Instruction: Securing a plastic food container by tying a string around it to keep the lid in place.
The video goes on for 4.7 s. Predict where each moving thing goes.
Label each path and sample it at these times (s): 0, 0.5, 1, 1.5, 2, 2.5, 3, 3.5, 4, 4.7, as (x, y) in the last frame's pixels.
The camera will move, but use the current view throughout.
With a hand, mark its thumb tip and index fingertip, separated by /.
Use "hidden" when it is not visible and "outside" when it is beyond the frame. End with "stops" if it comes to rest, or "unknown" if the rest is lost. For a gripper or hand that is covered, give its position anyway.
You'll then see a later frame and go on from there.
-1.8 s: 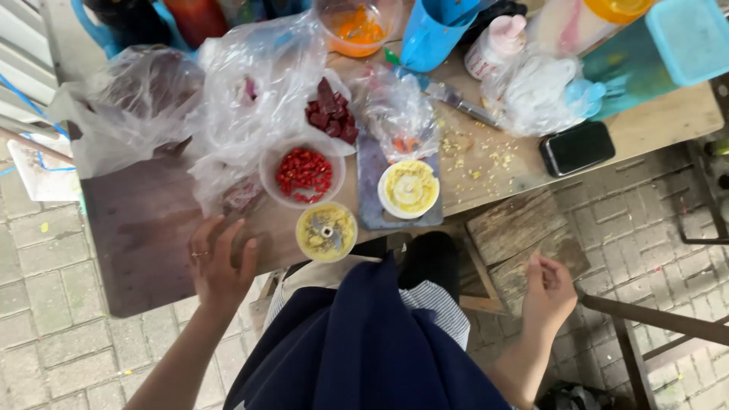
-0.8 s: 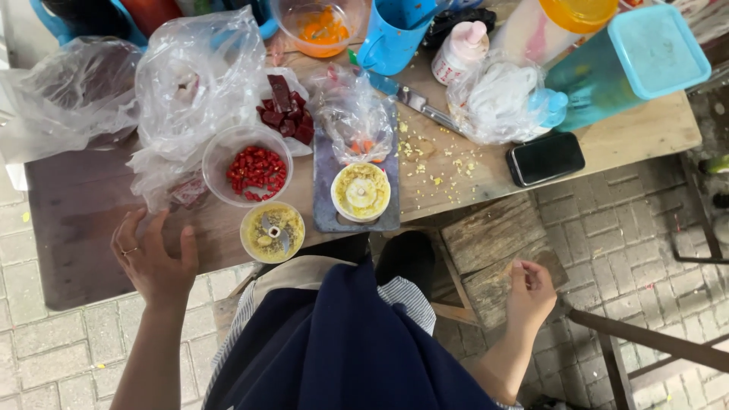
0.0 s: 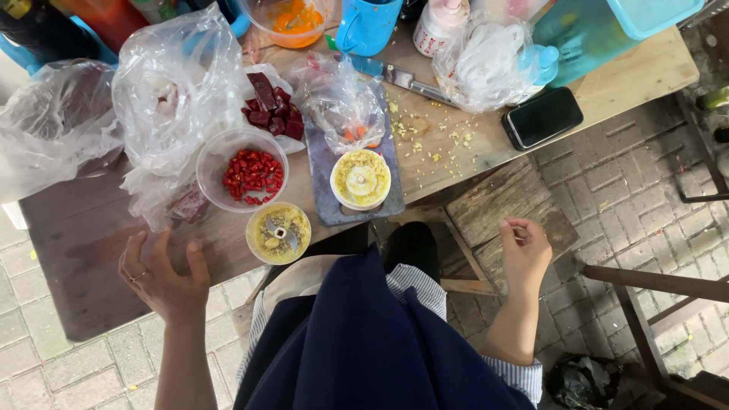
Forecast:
left hand: (187, 241)/(166, 233) (188, 242)/(168, 232) (190, 243)/(169, 233) (186, 247)/(151, 236) (185, 246)/(152, 235) (183, 247)/(149, 234) (181, 244)/(145, 233) (179, 274)/(137, 257) (341, 228)/(318, 209) outside
right hand: (504, 221)/(504, 225) (501, 216)/(497, 217) (502, 210)/(498, 209) (511, 215)/(508, 215) (509, 218)/(508, 217) (522, 234)/(518, 235) (528, 235)/(525, 235) (588, 263)/(581, 259) (671, 171)/(664, 159) outside

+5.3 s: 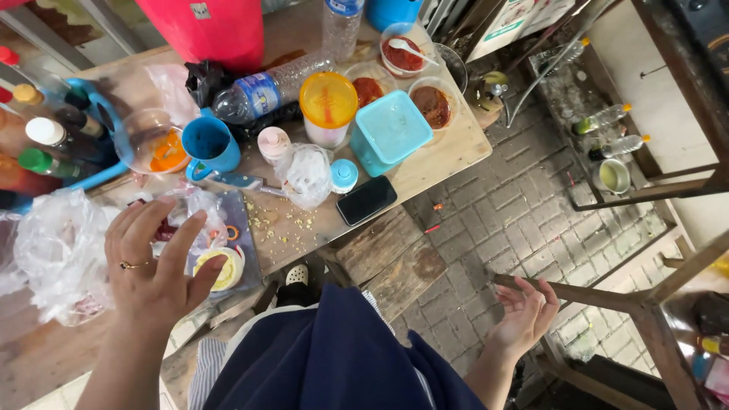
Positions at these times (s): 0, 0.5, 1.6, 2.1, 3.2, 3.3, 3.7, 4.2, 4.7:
left hand: (222, 257)/(199, 218) (168, 210)/(143, 168) (420, 312)/(412, 277) (449, 325)/(438, 295) (601, 329)/(592, 308) (615, 332)/(607, 312) (613, 311)/(603, 290) (622, 250)/(617, 228) (657, 244)/(653, 225)
right hand: (539, 294)/(540, 282) (521, 271)/(525, 258) outside (624, 380)/(617, 370) outside outside outside outside outside

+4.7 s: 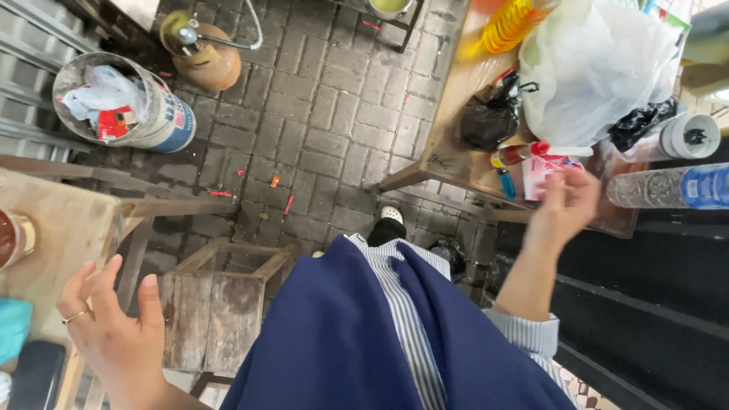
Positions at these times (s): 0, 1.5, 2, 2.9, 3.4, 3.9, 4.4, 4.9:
white paper tissue: hidden hidden hidden outside (60, 398) (20, 403) (44, 362) (44, 357)
left hand: (146, 273)/(115, 260) (291, 325)/(267, 316) outside outside outside outside outside outside
right hand: (556, 172)/(565, 172) (570, 150)/(563, 147) (500, 106)/(503, 90) outside (66, 395)/(45, 396) (26, 393)/(15, 394) (52, 349)/(28, 354) (57, 357)/(29, 354)

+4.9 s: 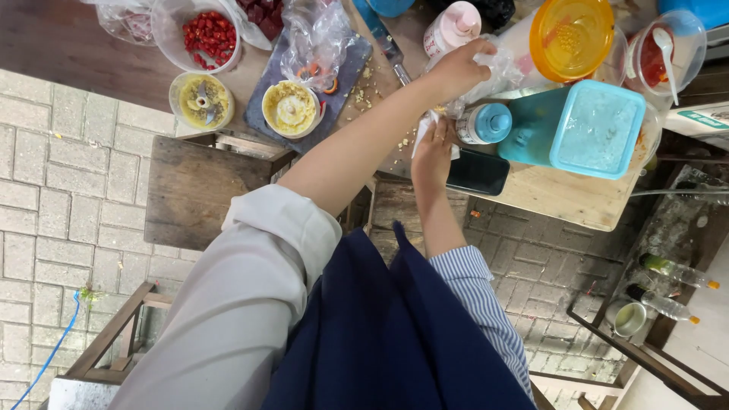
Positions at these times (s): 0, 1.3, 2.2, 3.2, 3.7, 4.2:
white paper tissue: (425, 130) (379, 108) (359, 94) (340, 109) (399, 115) (412, 145)
crumpled whitish plastic bag: (492, 73) (462, 80) stops
left hand: (482, 72)/(492, 50) (296, 211)/(301, 199) (271, 222)/(274, 210) (272, 244)/(274, 231) (278, 235)/(282, 222) (278, 223)/(283, 211)
right hand: (421, 139)/(434, 120) (389, 110)/(388, 101) (377, 98)/(360, 96) (365, 112)/(347, 114) (401, 133)/(396, 120) (404, 147)/(412, 134)

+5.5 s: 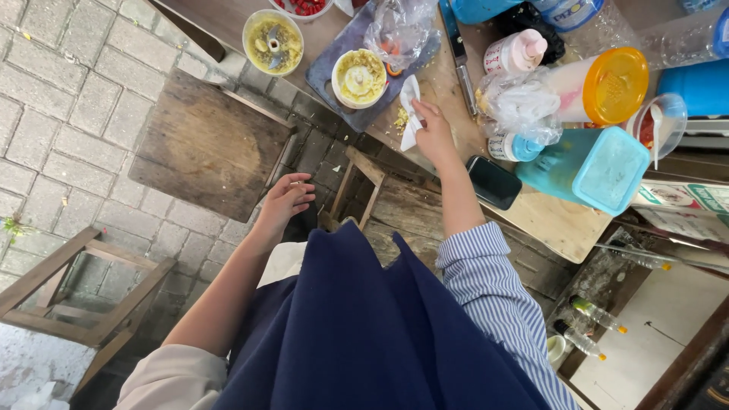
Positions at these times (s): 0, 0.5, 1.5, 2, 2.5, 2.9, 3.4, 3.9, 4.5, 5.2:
white paper tissue: (410, 110) (401, 113) (399, 94) (383, 107) (423, 115) (441, 85) (431, 67) (391, 97) (438, 73) (397, 121)
left hand: (303, 190)/(309, 177) (302, 195)/(308, 183) (297, 183)/(302, 170) (298, 179)/(303, 167) (351, 136)/(350, 135) (348, 127)/(348, 129) (347, 108)/(344, 116) (342, 115)/(344, 112) (332, 141)/(334, 134) (319, 156)/(323, 150)
right hand: (423, 133)/(412, 101) (397, 136)/(400, 98) (391, 107)/(404, 88) (386, 116)/(384, 104) (424, 120)/(428, 111) (435, 93)/(443, 78) (443, 72)/(432, 51) (401, 114)/(390, 95) (446, 81)/(436, 65) (411, 125)/(396, 114)

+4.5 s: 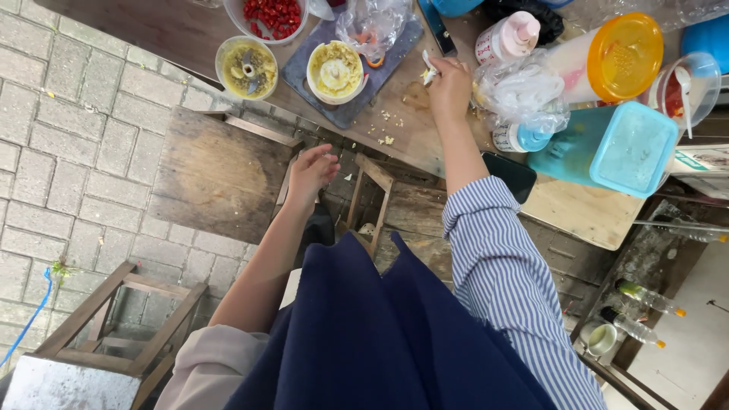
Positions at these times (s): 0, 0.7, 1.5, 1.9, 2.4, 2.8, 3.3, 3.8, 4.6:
white paper tissue: (429, 69) (392, 125) (397, 129) (402, 113) (385, 123) (383, 126) (384, 123) (409, 124) (398, 162)
left hand: (327, 156)/(329, 148) (317, 172)/(322, 165) (299, 181)/(303, 173) (293, 179)/(298, 171) (287, 178)/(291, 170) (287, 178)/(292, 171) (289, 181)/(294, 172) (309, 178)/(316, 172) (385, 168)/(391, 158)
right hand: (439, 76)/(427, 62) (407, 128)/(390, 119) (394, 140)/(403, 122) (410, 120)/(401, 105) (397, 134)/(380, 119) (374, 152)/(379, 123) (382, 139)/(382, 117) (410, 137)/(415, 118) (395, 165)/(401, 155)

